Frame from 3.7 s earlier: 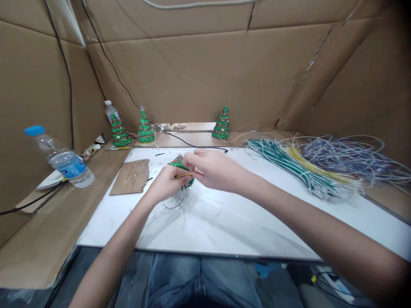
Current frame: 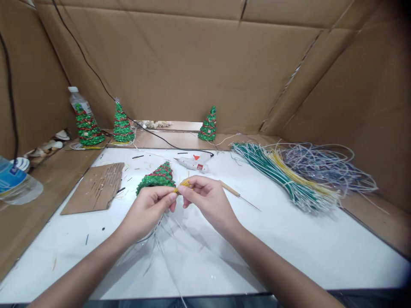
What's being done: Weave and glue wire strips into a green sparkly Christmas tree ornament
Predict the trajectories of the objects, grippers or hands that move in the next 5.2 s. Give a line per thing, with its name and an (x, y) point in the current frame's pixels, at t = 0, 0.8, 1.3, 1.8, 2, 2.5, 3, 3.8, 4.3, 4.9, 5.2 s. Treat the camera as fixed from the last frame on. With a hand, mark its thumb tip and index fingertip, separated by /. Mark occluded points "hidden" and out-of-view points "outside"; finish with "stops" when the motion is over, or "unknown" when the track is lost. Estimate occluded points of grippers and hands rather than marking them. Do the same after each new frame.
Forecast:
left hand: (179, 193)/(174, 211) (177, 191)/(177, 199) (174, 189)/(172, 198) (177, 193)/(178, 200) (176, 194)/(176, 204) (174, 191)/(173, 201) (174, 191)/(172, 201) (174, 192)/(176, 200) (172, 191)/(171, 201) (177, 193)/(178, 201) (178, 195)/(174, 210)
right hand: (177, 189)/(180, 192) (175, 193)/(181, 196) (180, 191)/(178, 197) stops

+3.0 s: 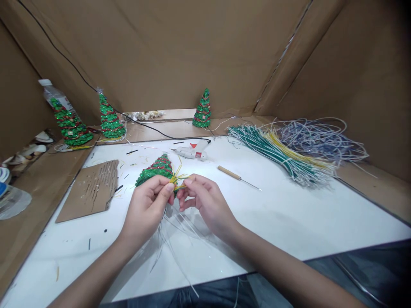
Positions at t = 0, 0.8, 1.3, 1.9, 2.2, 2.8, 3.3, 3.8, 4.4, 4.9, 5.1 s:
green sparkly Christmas tree ornament with yellow and white wires: (158, 171) (159, 172) (158, 173) (158, 174) (159, 174) (158, 174) (159, 175) (159, 176) (160, 176) (162, 180) (161, 180)
left hand: (175, 184)/(175, 194) (176, 185)/(178, 192) (173, 184)/(173, 195) (179, 186)/(181, 193) (180, 188)/(178, 204) (181, 187)/(181, 203) (179, 187)/(178, 202) (171, 182)/(171, 196) stops
right hand: (184, 179)/(183, 190) (178, 186)/(181, 193) (179, 191)/(180, 194) (177, 187)/(180, 191) (177, 187)/(182, 192) (177, 185)/(176, 185) (178, 186)/(178, 188) (186, 185)/(182, 182) (183, 188)/(185, 188) (186, 191)/(189, 192) (185, 189)/(189, 192)

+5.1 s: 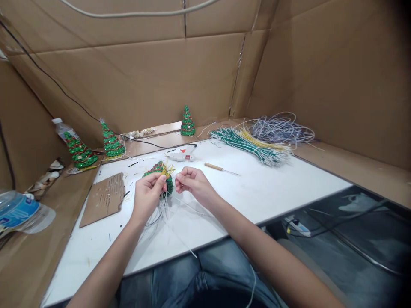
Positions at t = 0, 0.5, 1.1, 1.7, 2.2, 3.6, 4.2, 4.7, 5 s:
wooden-handled awl: (220, 169) (220, 169) (220, 169) (220, 169) hidden (181, 165) (191, 161) (190, 165) (190, 166)
left hand: (168, 175)/(168, 183) (170, 178)/(170, 186) (174, 180)/(176, 187) (171, 179)/(171, 190) (165, 175)/(167, 186) (165, 175)/(167, 187) (164, 175)/(163, 187) (166, 178)/(165, 190) (167, 178)/(166, 190)
right hand: (176, 175)/(180, 180) (173, 176)/(175, 179) (171, 180)/(173, 183) (175, 179)/(173, 177) (208, 166)/(211, 163) (169, 173)/(174, 175) (176, 165)/(179, 168) (174, 172)/(175, 175) (174, 170)/(178, 174)

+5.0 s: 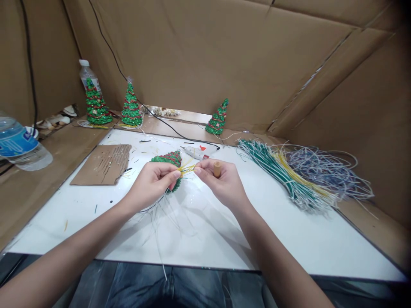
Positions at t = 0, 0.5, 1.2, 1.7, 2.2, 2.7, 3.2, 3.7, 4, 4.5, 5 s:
wooden-handled awl: (217, 171) (217, 169) (221, 169) (222, 172) (219, 175) (207, 171) (209, 175) (224, 169) (219, 177) (222, 176) (220, 173)
right hand: (194, 168)/(195, 174) (197, 166)/(197, 172) (200, 164)/(201, 170) (200, 165)/(200, 171) (204, 168)/(202, 172) (196, 171)/(195, 172) (204, 174)/(201, 177) (200, 164)/(202, 176) (191, 175)/(193, 179) (195, 173)/(201, 185) (202, 169)/(208, 178)

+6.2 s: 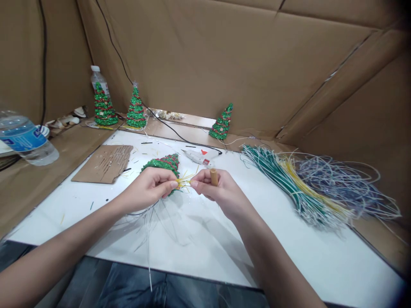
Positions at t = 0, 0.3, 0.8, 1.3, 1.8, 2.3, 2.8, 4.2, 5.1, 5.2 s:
wooden-handled awl: (214, 181) (243, 171) (212, 183) (223, 181) (212, 182) (224, 180) (218, 182) (213, 183) (224, 181) (220, 185)
left hand: (179, 183)/(170, 195) (171, 175)/(161, 188) (172, 179)/(164, 191) (170, 176)/(161, 188) (172, 182)/(166, 193) (175, 182)/(168, 194) (173, 183)/(169, 194) (173, 184)/(166, 196) stops
right hand: (190, 183)/(193, 187) (211, 169)/(215, 174) (186, 181)/(186, 181) (201, 173)/(202, 179) (191, 173)/(188, 174) (199, 168)/(195, 173) (193, 169)/(197, 177) (183, 180)/(185, 182) (198, 173)/(199, 177) (193, 178)/(191, 179)

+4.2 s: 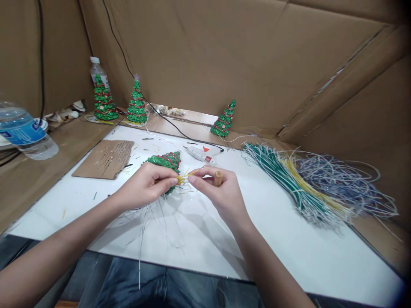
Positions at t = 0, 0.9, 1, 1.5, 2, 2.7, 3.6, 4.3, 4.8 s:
green sparkly Christmas tree ornament with yellow and white wires: (166, 166) (166, 166) (167, 166) (167, 166) (164, 167) (166, 167) (166, 165) (174, 173) (173, 177)
wooden-handled awl: (218, 180) (229, 178) (225, 182) (246, 175) (215, 178) (227, 172) (194, 186) (206, 186) (206, 187)
left hand: (177, 180)/(170, 192) (175, 180)/(168, 191) (176, 180)/(168, 192) (176, 180)/(168, 192) (178, 190)/(177, 200) (176, 185)/(171, 198) (177, 172)/(175, 181) (184, 172)/(179, 187) (182, 173)/(184, 148)
right hand: (187, 177)/(189, 178) (203, 169)/(203, 174) (197, 175)/(196, 175) (212, 164)/(212, 169) (193, 182)/(190, 185) (206, 166)/(210, 177) (172, 178)/(170, 180) (183, 169)/(177, 187) (180, 169)/(180, 193)

